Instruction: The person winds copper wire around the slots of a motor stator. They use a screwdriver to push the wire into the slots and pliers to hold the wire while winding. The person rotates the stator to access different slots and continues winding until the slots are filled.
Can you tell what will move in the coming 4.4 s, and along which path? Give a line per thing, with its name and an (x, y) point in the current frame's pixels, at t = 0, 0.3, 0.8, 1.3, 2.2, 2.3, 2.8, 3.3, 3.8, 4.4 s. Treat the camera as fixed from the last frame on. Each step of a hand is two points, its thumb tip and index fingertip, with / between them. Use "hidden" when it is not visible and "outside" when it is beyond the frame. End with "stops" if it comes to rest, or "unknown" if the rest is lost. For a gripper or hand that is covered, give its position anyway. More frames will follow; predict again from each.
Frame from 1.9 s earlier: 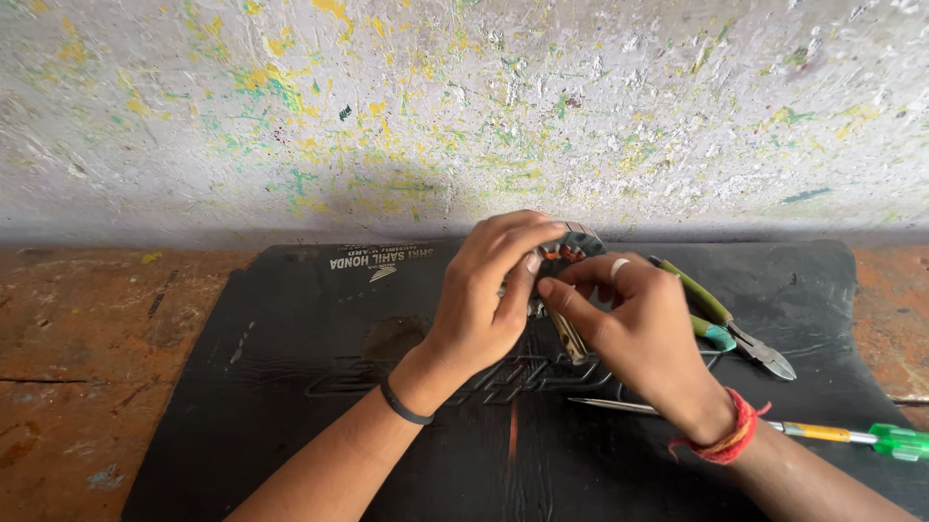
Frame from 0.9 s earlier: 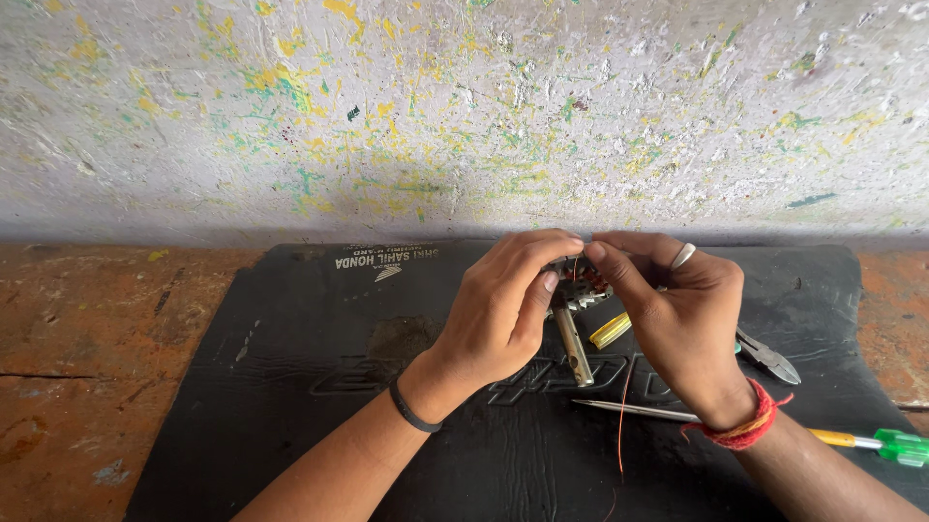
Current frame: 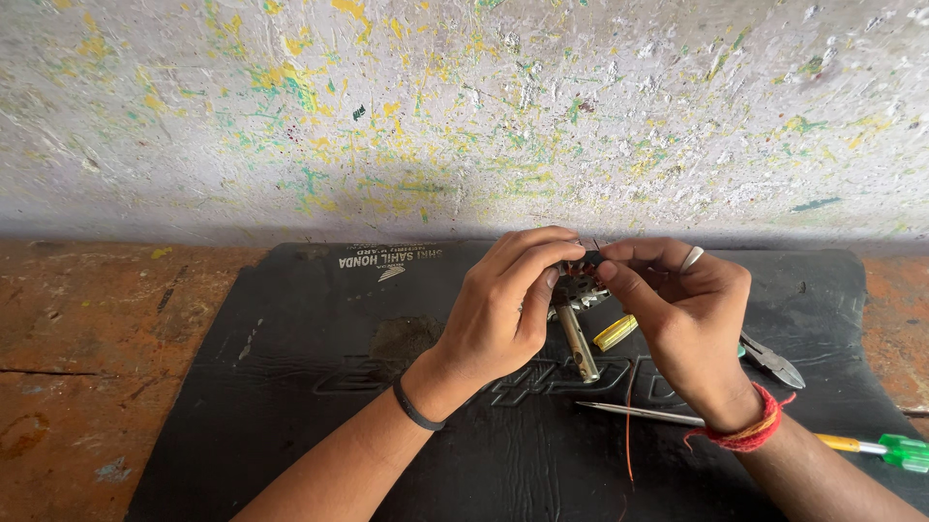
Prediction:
motor stator with shaft: (565, 290) (565, 290) (559, 281) (562, 285) (557, 285) (557, 287) (554, 280) (546, 265) (550, 267) (548, 272)
copper wire: (629, 406) (612, 406) (583, 398) (590, 402) (585, 407) (587, 407) (605, 426) (610, 430) (621, 432) (501, 382)
left hand: (552, 269)/(577, 247) (553, 270)/(576, 236) (539, 258)/(555, 219) (546, 267)/(564, 222) (550, 258)/(547, 226) (551, 265)/(547, 232) (548, 267)/(547, 247) (535, 250)/(521, 209) (545, 251)/(527, 221) (538, 256)/(529, 228)
right hand: (610, 268)/(611, 256) (602, 263)/(599, 246) (590, 281)/(592, 283) (596, 265)/(597, 261) (583, 281)/(582, 267) (581, 282)/(581, 266) (586, 302)/(577, 288) (590, 319)/(582, 324) (591, 387)/(569, 382) (606, 321)/(574, 299)

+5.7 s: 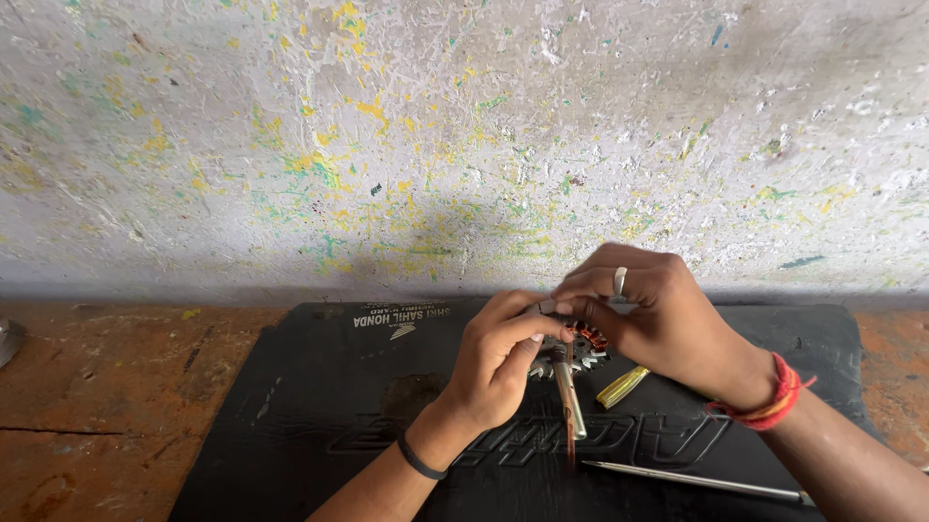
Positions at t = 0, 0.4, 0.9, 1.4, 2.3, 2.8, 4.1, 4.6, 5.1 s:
motor stator with shaft: (563, 348) (561, 345) (563, 343) (560, 340) (560, 339) (557, 338) (554, 332) stops
copper wire: (569, 428) (562, 417) (581, 409) (572, 420) (576, 429) (561, 446) (489, 485) (524, 475) (513, 464)
left hand: (543, 330)/(562, 336) (549, 327)/(543, 308) (555, 330)/(556, 298) (556, 326)/(550, 298) (559, 334)/(550, 313) (555, 333)/(550, 308) (553, 322)/(545, 288) (544, 321)/(535, 291) (536, 316)/(543, 290)
right hand: (573, 307)/(561, 301) (569, 290)/(559, 281) (576, 289)/(568, 285) (583, 298)/(566, 291) (576, 305)/(564, 300) (589, 273)/(582, 259) (537, 503)/(536, 478) outside (575, 392)/(566, 378)

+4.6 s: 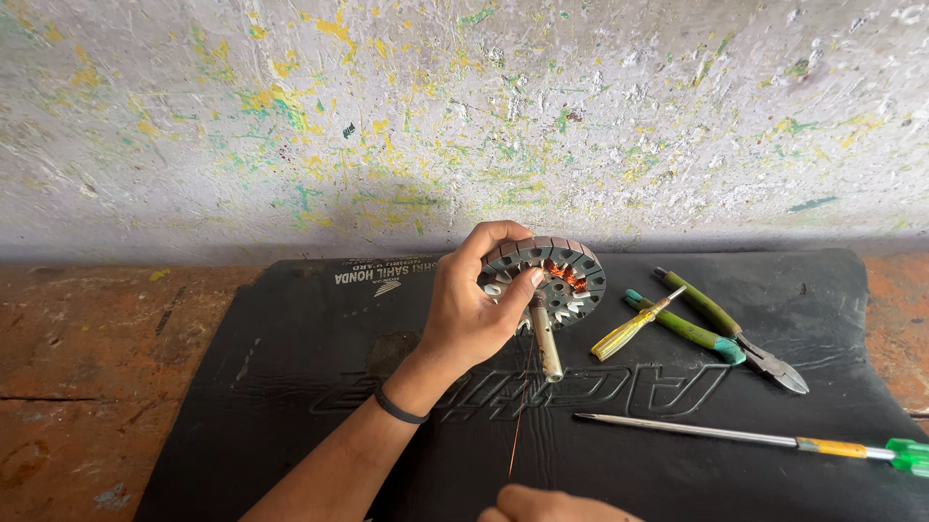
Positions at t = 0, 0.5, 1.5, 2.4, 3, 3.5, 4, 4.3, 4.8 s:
copper wire: (517, 432) (504, 423) (574, 383) (645, 358) (654, 398) (623, 398) (627, 400) stops
left hand: (537, 272)/(526, 239) (528, 266)/(535, 236) (526, 263)/(546, 240) (522, 264)/(528, 227) (535, 268)/(528, 231) (535, 270)/(527, 237) (521, 258)/(518, 231) (518, 257)/(509, 214) (524, 265)/(518, 223)
right hand: outside (571, 346)/(561, 331) (569, 245)/(550, 221) (586, 230)/(587, 226) (571, 264)/(569, 256) (563, 277)/(562, 269) (554, 290)/(551, 280) stops

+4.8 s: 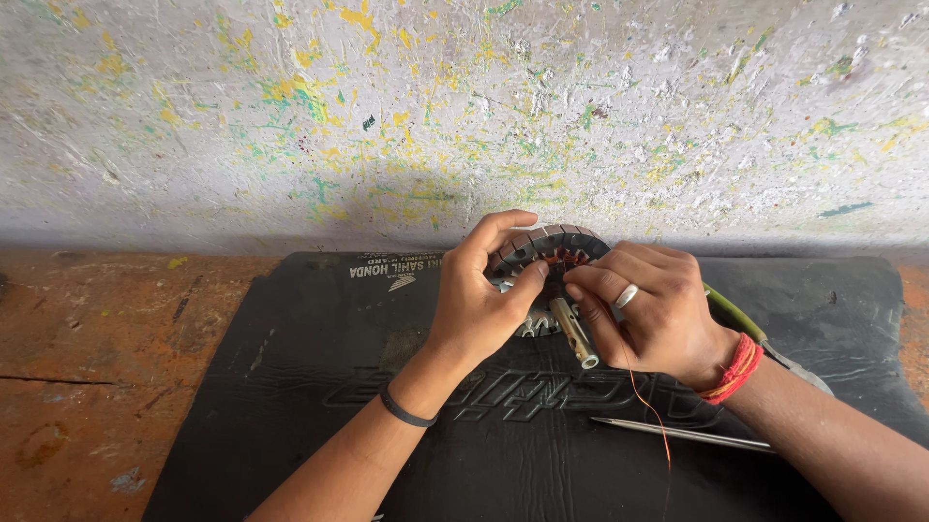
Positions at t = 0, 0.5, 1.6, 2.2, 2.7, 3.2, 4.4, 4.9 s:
motor stator with shaft: (549, 281) (552, 273) (549, 278) (536, 275) (538, 273) (531, 275) (562, 297) (567, 300)
copper wire: (649, 407) (626, 432) (519, 402) (529, 376) (522, 356) (502, 361) (581, 374) (582, 380)
left hand: (542, 265)/(538, 221) (547, 266)/(547, 214) (533, 258)/(534, 212) (523, 240)/(511, 214) (511, 241)/(517, 215) (519, 247)/(523, 218) (552, 275)/(552, 217) (558, 275)/(574, 245)
right hand: (575, 289)/(576, 281) (568, 329)/(564, 319) outside/(488, 516) (494, 518)/(506, 512) (541, 490)/(532, 477) (574, 293)/(542, 270) (570, 248)/(574, 241) (580, 231)/(577, 227)

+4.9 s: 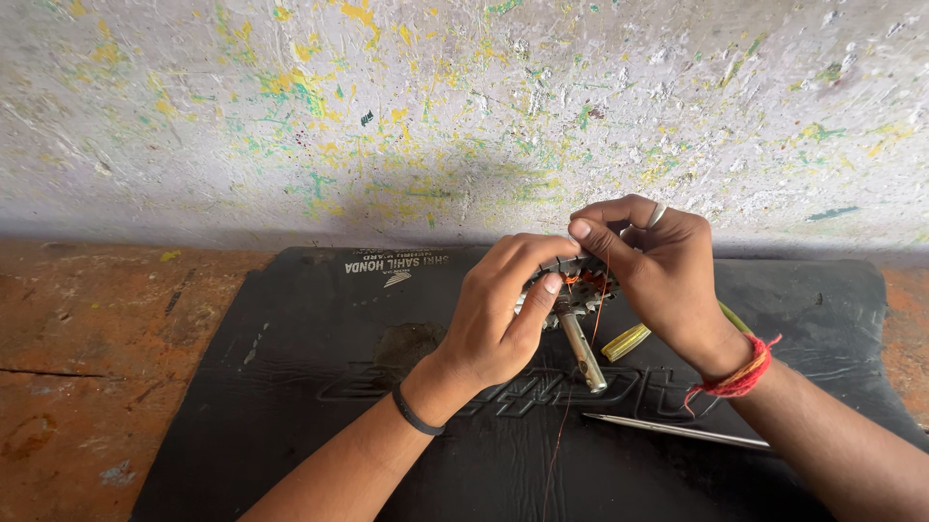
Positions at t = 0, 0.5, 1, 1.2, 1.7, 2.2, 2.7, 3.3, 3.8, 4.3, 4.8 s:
motor stator with shaft: (568, 297) (564, 293) (556, 285) (556, 285) (554, 286) (548, 283) (561, 285) stops
copper wire: (581, 377) (590, 328) (565, 420) (579, 394) (566, 399) (577, 383) (537, 344) (487, 395) (502, 383) (498, 385) (496, 389)
small yellow screwdriver: (627, 342) (627, 342) (627, 342) (627, 342) (627, 342) (627, 342) (627, 342) (647, 345) (658, 178) (623, 173) (627, 239)
left hand: (560, 272)/(575, 242) (556, 276)/(560, 244) (552, 265)/(544, 240) (551, 268)/(545, 241) (544, 273)/(544, 247) (536, 268)/(541, 247) (554, 270)/(552, 229) (546, 270)/(554, 244) (539, 261)/(547, 245) (538, 260)/(545, 240) (561, 272)/(561, 251)
right hand: (581, 228)/(579, 224) (608, 242)/(613, 247) (593, 254)/(600, 252) (595, 246)/(604, 250) (584, 261)/(590, 264) (575, 304)/(578, 303) (544, 473)/(529, 441) (670, 337)/(630, 326) (637, 237)/(654, 204) (581, 216)/(630, 161) (580, 246)/(607, 230)

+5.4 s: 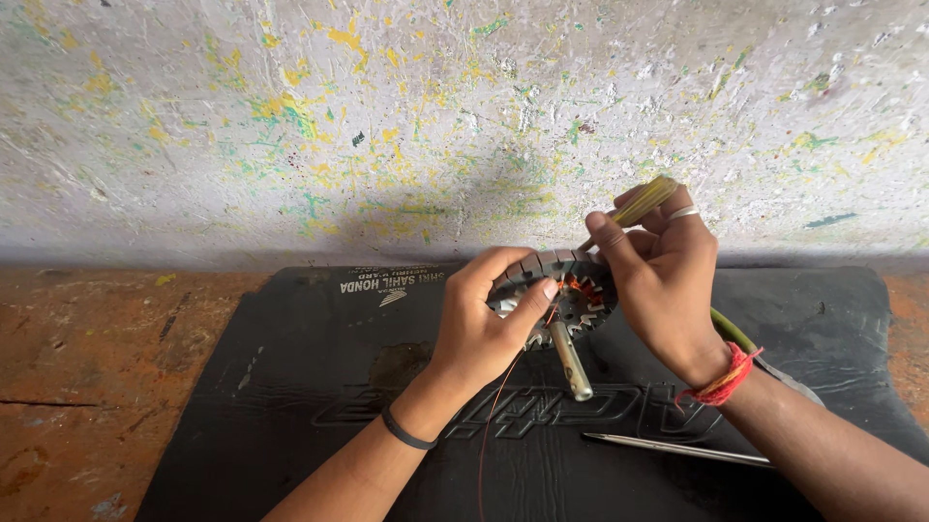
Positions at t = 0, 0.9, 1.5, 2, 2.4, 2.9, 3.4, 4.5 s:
motor stator with shaft: (556, 303) (531, 344) (542, 352) (538, 353) (532, 352) (542, 351) (556, 321) (538, 297)
copper wire: (491, 410) (443, 436) (442, 438) (444, 440) (443, 444) (443, 446) (462, 431) (567, 438)
small yellow screwdriver: (633, 210) (630, 239) (630, 256) (613, 265) (612, 265) (615, 263) (654, 206) hidden
left hand: (551, 285)/(546, 257) (494, 337)/(509, 296) (515, 349)/(535, 298) (509, 354)/(532, 297) (498, 350)/(518, 294) (525, 348)/(526, 299) (551, 296)/(534, 271) (534, 298)/(546, 267)
right hand: (600, 217)/(622, 207) (589, 263)/(608, 236) (576, 286)/(603, 258) (566, 289)/(595, 269) (582, 267)/(599, 259) (591, 258)/(601, 254) (627, 229)/(646, 237) (585, 363)/(557, 344)

